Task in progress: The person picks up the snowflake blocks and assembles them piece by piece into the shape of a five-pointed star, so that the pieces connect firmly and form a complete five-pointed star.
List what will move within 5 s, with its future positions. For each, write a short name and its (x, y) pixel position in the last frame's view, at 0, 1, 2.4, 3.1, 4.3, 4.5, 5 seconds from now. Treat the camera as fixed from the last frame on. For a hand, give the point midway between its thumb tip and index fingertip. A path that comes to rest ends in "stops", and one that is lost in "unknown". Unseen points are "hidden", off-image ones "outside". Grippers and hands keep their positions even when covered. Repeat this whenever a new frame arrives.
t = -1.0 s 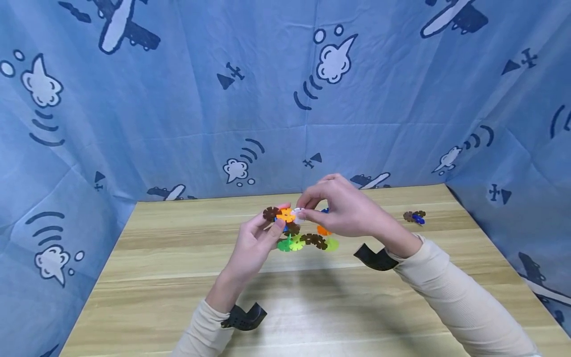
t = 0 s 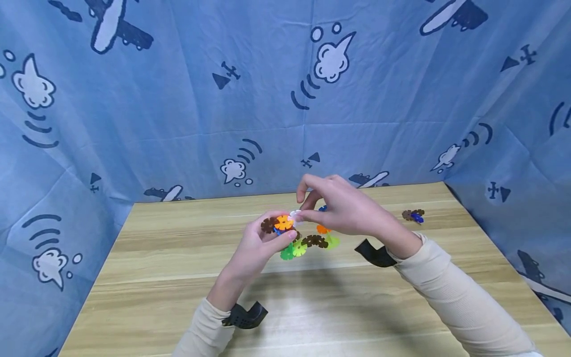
brown and blue snowflake block cluster: (414, 215) (414, 215) (367, 174) (301, 196) (298, 199) stops
right hand: (308, 214) (409, 195) (371, 172) (308, 192) (304, 197) stops

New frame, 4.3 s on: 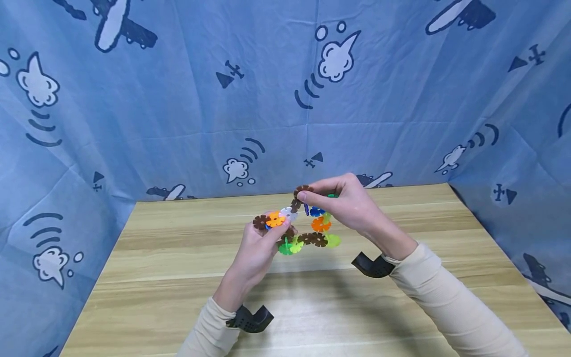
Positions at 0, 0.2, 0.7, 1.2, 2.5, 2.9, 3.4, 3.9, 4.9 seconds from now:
brown and blue snowflake block cluster: (302, 199) (301, 200) (299, 201) (300, 199) (304, 203) (304, 204) (304, 204) (298, 206) (282, 199)
right hand: (307, 197) (306, 199) (306, 200) (306, 198) (309, 202) (309, 194) (306, 196) (304, 192) (324, 225)

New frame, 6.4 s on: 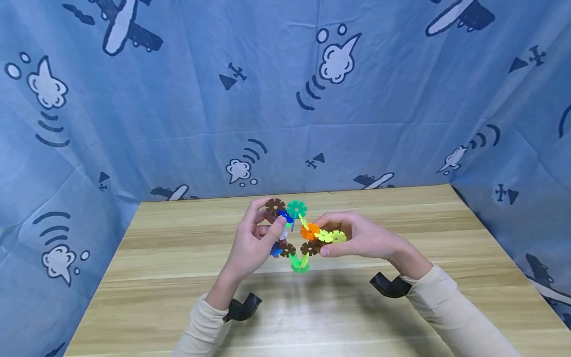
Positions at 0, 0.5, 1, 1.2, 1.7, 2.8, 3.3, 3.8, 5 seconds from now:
multicolored snowflake block star assembly: (299, 235) (295, 235) (288, 234) (287, 235) (290, 238) (303, 236) stops
brown and blue snowflake block cluster: (278, 211) (274, 212) (268, 211) (267, 211) (271, 214) (279, 214) (283, 218) (278, 213) (279, 210)
left hand: (292, 211) (288, 212) (282, 212) (281, 213) (285, 216) (297, 216) (302, 223) (298, 215) (298, 208)
right hand: (324, 243) (309, 200) (295, 223) (293, 223) (304, 217) (315, 215) (314, 219) stops

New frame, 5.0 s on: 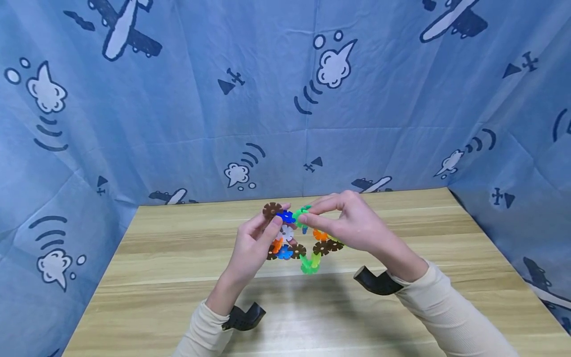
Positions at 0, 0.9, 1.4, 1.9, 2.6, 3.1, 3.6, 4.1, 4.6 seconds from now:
brown and blue snowflake block cluster: (277, 213) (276, 211) (276, 211) (274, 211) (272, 209) (275, 208) (277, 207) (287, 202) hidden
right hand: (309, 222) (307, 217) (309, 221) (313, 213) (323, 209) (322, 209) (323, 208) (331, 205) unknown

